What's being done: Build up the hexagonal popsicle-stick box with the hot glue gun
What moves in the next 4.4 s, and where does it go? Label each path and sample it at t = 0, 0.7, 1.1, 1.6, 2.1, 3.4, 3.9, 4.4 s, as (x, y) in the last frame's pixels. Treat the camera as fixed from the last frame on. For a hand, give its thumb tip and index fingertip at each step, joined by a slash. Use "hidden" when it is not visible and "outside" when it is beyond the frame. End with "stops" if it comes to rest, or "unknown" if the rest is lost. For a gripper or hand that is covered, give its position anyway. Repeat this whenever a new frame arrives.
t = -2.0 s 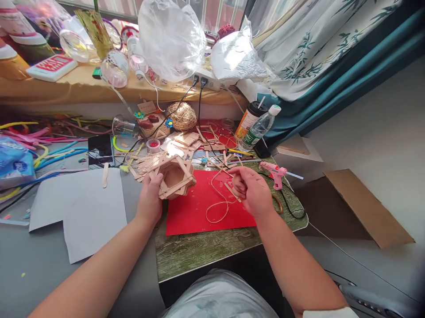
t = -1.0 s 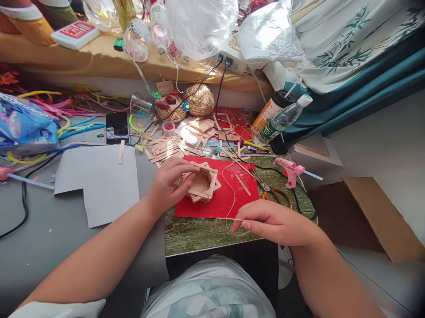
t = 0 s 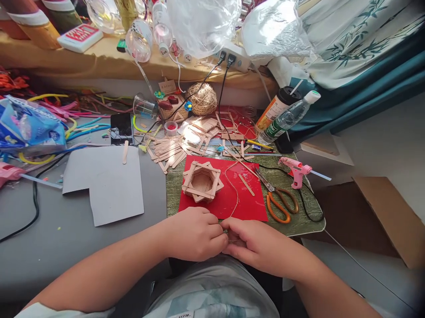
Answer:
length of jute twine: (234, 208) (237, 199) stops
left hand: (226, 243)/(216, 242) (194, 196)/(201, 198) (192, 198)/(184, 205) (193, 197)/(194, 200) (192, 194)/(199, 198) (187, 195)/(195, 201) stops
right hand: (227, 251)/(223, 241) (240, 182)/(236, 184) (233, 181)/(231, 182) (230, 180)/(229, 181) (231, 176)/(230, 178) stops

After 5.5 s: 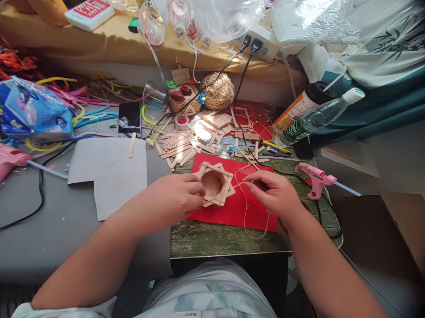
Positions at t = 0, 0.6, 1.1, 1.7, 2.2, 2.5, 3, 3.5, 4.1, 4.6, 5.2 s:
length of jute twine: (246, 206) (246, 206) (249, 206) (248, 207) (247, 211) (247, 212) (248, 213) (249, 215) (244, 183) (241, 181) (241, 179)
left hand: (199, 204)/(205, 209) (202, 206)/(207, 209) (206, 206)/(207, 211) (206, 206)/(206, 211) (206, 206)/(206, 211) (203, 206)/(209, 208) (204, 207)/(213, 209) (205, 206)/(215, 208) (207, 206)/(211, 210) (208, 209)/(210, 211) (209, 206)/(214, 209)
right hand: (247, 184)/(244, 184) (248, 184)/(246, 185) (246, 182)/(246, 184) (245, 184)/(246, 187) (239, 188)/(237, 190) (238, 188)/(237, 190) (238, 188)/(237, 190) (236, 190)/(235, 192) (241, 199)/(235, 194) (240, 195)/(234, 190) (240, 190)/(234, 189)

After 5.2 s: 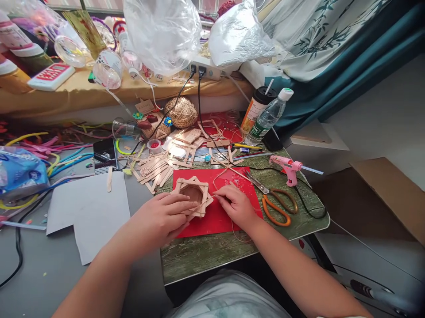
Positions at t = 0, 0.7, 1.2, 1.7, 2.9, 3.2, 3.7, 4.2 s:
left hand: (186, 221)/(193, 222) (187, 221)/(189, 227) (188, 222)/(193, 225) (187, 222)/(188, 227) (186, 221)/(187, 226) (180, 217)/(182, 223) (191, 223)/(187, 212) (185, 213)/(193, 211)
right hand: (218, 197)/(212, 198) (217, 198)/(209, 199) (219, 209)/(206, 199) (220, 205)/(210, 198) (214, 198)/(208, 199) stops

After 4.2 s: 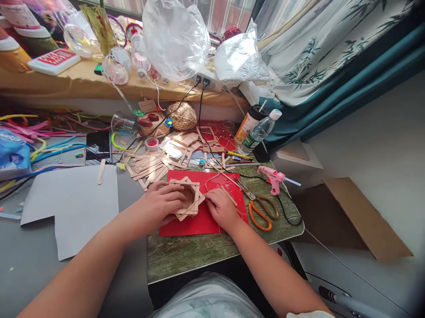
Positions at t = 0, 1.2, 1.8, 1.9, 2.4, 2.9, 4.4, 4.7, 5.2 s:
hexagonal popsicle-stick box: (186, 197) (196, 192) (187, 216) (185, 217) (180, 229) (180, 230) (183, 224) (178, 213) (174, 203)
length of jute twine: (207, 185) (216, 181) (207, 186) (207, 186) (204, 195) (202, 194) (208, 187) stops
left hand: (178, 211)/(186, 209) (186, 213)/(199, 206) (191, 228)/(194, 194) (191, 225)/(193, 194) (188, 237)/(198, 203) (185, 243)/(198, 206) (183, 233)/(194, 202) (178, 208)/(184, 187) (166, 183)/(175, 174)
right hand: (208, 199)/(201, 199) (207, 197)/(212, 186) (192, 228)/(197, 202) (192, 228)/(194, 201) (203, 211)/(204, 215) (200, 209)/(200, 212) (202, 208)/(199, 211) (199, 202)/(194, 204) (199, 203)/(190, 200)

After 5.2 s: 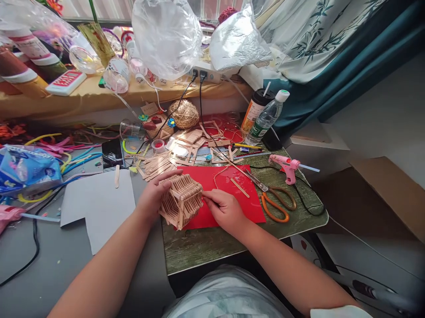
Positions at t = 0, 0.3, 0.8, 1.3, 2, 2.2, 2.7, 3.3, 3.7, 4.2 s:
hexagonal popsicle-stick box: (181, 201) (178, 193) (178, 192) (176, 189) (176, 186) (174, 186) (174, 188) (176, 212) stops
length of jute twine: (215, 180) (215, 181) (214, 183) (215, 182) (215, 181) (214, 181) (215, 184) (205, 189) stops
left hand: (171, 182)/(180, 172) (168, 173)/(177, 169) (167, 172)/(177, 170) (163, 169)/(175, 169) (163, 169)/(170, 167) (163, 169)/(168, 165) (164, 170)/(166, 167) (184, 193)/(182, 187) (186, 196)/(181, 196) (186, 199)/(183, 192)
right hand: (206, 199)/(196, 196) (202, 200)/(192, 199) (200, 201)/(192, 198) (201, 201)/(191, 194) (203, 200)/(197, 199) (199, 204)/(195, 208) (195, 207)/(189, 210) (192, 223)/(191, 230) (189, 218)/(187, 223) (190, 219)/(187, 223)

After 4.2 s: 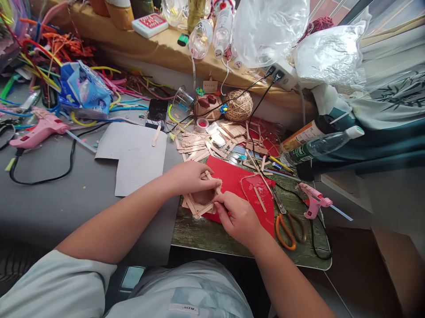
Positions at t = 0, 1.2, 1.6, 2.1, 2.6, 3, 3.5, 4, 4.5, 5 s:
left hand: (220, 185)/(213, 177) (219, 193)/(221, 196) (219, 194)/(218, 195) (218, 192)/(218, 194) (221, 195)/(219, 194) (220, 191)/(220, 192) (221, 202)/(221, 193) (219, 185)/(225, 190) (221, 188)/(223, 180) (223, 191)/(220, 182)
right hand: (218, 204)/(213, 207) (222, 201)/(216, 203) (221, 200)/(216, 202) (224, 203)/(220, 203) (226, 209)/(223, 209) (226, 205)/(222, 204) (230, 219)/(225, 216) (228, 219)/(223, 215) (227, 223)/(220, 220) (227, 223)/(220, 218)

